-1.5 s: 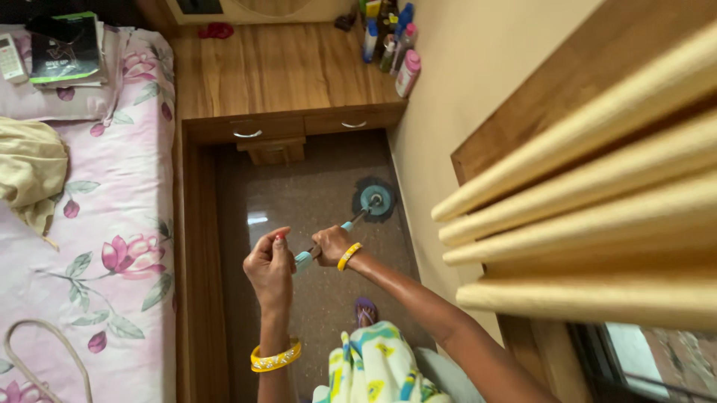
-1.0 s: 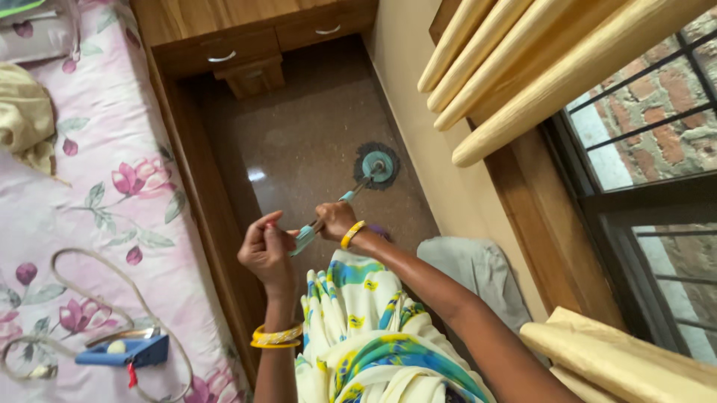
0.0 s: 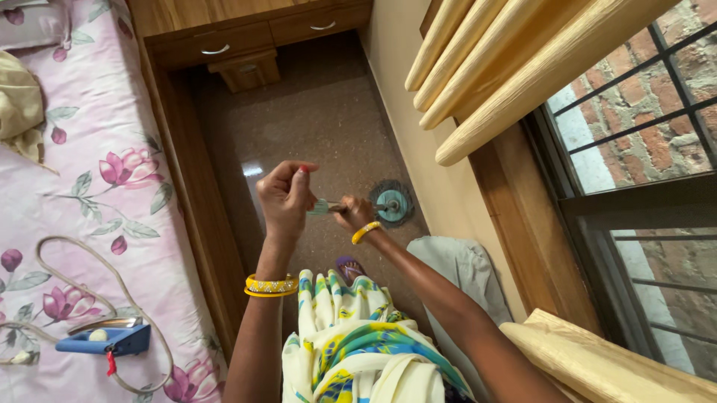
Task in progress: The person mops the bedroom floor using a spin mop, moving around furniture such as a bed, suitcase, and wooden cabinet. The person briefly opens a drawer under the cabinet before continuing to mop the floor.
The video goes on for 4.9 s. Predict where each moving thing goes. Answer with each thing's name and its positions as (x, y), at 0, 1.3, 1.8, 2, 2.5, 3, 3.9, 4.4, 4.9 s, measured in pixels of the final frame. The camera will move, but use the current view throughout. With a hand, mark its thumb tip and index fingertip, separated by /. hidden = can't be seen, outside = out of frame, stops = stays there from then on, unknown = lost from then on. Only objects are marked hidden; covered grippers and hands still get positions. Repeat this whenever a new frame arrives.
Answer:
teal spin mop: (388, 206) (201, 276) outside outside (229, 360) (316, 267) outside outside outside
left hand: (303, 165)/(314, 169) (231, 392)/(234, 382) outside outside outside (304, 372)/(317, 370) outside outside outside
right hand: (336, 211)/(345, 210) (249, 318)/(241, 316) outside outside (266, 398)/(261, 394) (321, 315)/(319, 311) outside outside outside

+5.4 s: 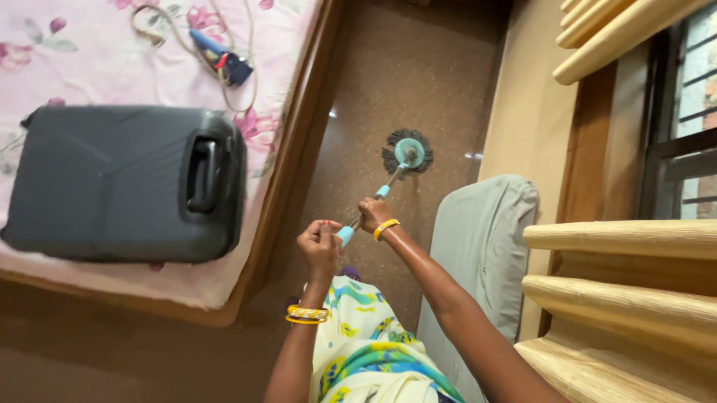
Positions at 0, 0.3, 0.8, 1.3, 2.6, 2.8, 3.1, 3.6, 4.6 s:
teal spin mop: (407, 159) (444, 159) (395, 193) (230, 290) (356, 247) (370, 244) (370, 272) (332, 392) outside
left hand: (327, 221)/(338, 229) (384, 206)/(393, 215) (330, 261)/(339, 263) outside (297, 327)/(302, 333) (320, 320)/(323, 325) (310, 339)/(312, 345) outside outside
right hand: (360, 212)/(361, 210) (401, 206)/(401, 201) (348, 246)/(352, 239) (214, 348)/(212, 338) (324, 290)/(325, 284) (338, 284)/(342, 277) (327, 301)/(334, 294) (286, 366)/(293, 370) (267, 376)/(273, 381)

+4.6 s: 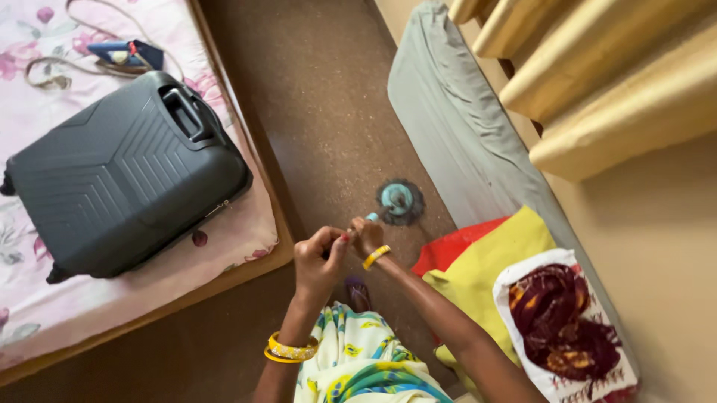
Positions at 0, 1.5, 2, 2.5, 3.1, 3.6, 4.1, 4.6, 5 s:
teal spin mop: (394, 201) (290, 355) (293, 278) (344, 198) (348, 240) (260, 388) outside (284, 318) (359, 265)
left hand: (344, 236)/(344, 239) outside outside (345, 302)/(356, 302) (328, 353)/(335, 351) outside outside outside (310, 362)/(321, 368)
right hand: (345, 227)/(352, 228) outside/(297, 395) (314, 341)/(309, 337) (353, 263)/(352, 260) (343, 309)/(343, 298) outside outside (279, 370)/(278, 365) (337, 318)/(338, 315)

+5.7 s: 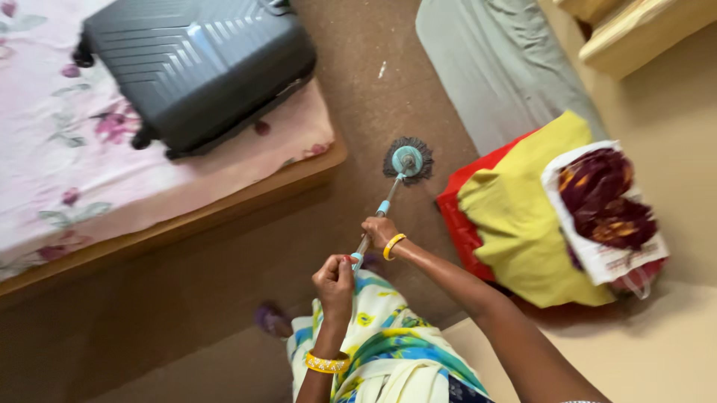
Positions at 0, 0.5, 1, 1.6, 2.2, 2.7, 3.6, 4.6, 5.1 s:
teal spin mop: (404, 167) (296, 230) (338, 215) (432, 182) (375, 210) (206, 267) (311, 255) (418, 271) (439, 302)
left hand: (347, 258)/(356, 263) (138, 317)/(155, 322) (219, 291)/(232, 299) (359, 248)/(366, 255) (274, 282)/(281, 288) outside (158, 309)/(169, 319) (317, 299)/(319, 307) (338, 312)/(340, 321)
right hand: (356, 232)/(364, 230) (233, 277)/(237, 272) (283, 260)/(285, 256) (381, 235)/(382, 231) (318, 261)/(319, 256) (142, 304)/(144, 297) (250, 284)/(248, 281) (352, 285)/(354, 286) (362, 301)/(369, 305)

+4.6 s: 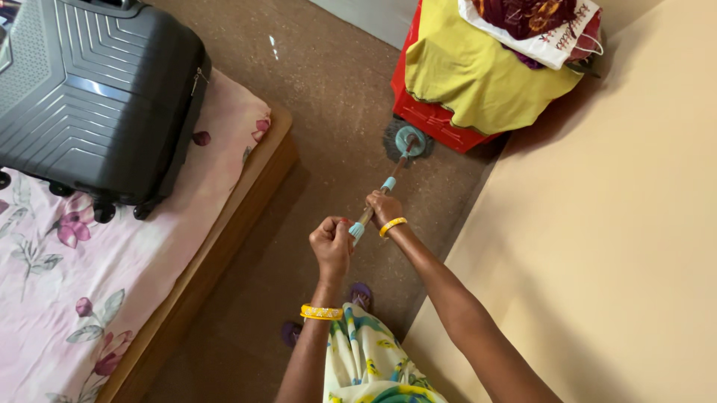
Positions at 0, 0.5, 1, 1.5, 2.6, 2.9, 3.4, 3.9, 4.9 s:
teal spin mop: (408, 147) (443, 160) (479, 175) (481, 179) (344, 401) (365, 358) (364, 278) (258, 274) outside
left hand: (344, 222)/(350, 226) (368, 222)/(375, 227) (401, 238)/(408, 243) (413, 255)/(419, 262) outside outside (283, 383)/(289, 383) outside outside
right hand: (367, 205)/(369, 204) (384, 212)/(392, 210) (421, 226)/(423, 224) (425, 236)/(428, 234) (283, 402)/(289, 401) (304, 370)/(310, 370) (327, 319)/(325, 316) (249, 331)/(246, 327) outside

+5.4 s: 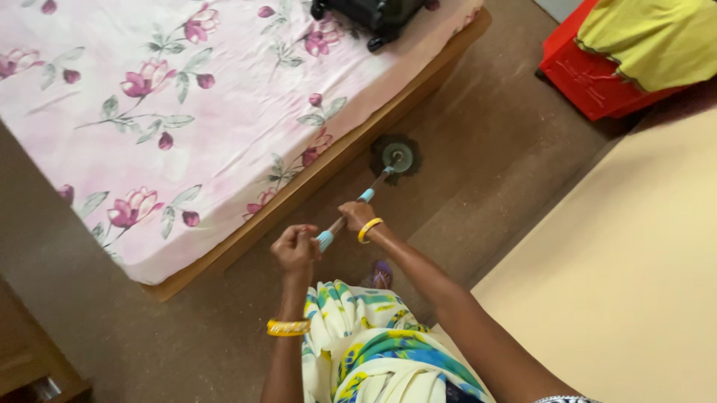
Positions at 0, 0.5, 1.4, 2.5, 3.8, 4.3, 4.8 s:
teal spin mop: (394, 162) (499, 155) (415, 184) (367, 231) (411, 350) outside (377, 366)
left hand: (305, 228)/(313, 230) (430, 198)/(435, 206) (335, 255)/(341, 257) (253, 295)/(261, 300) (302, 371)/(305, 380) outside outside
right hand: (343, 220)/(341, 214) (436, 199)/(441, 196) (359, 235)/(359, 230) (308, 271)/(305, 266) (340, 333)/(342, 336) (267, 379)/(270, 379) (321, 371)/(323, 367)

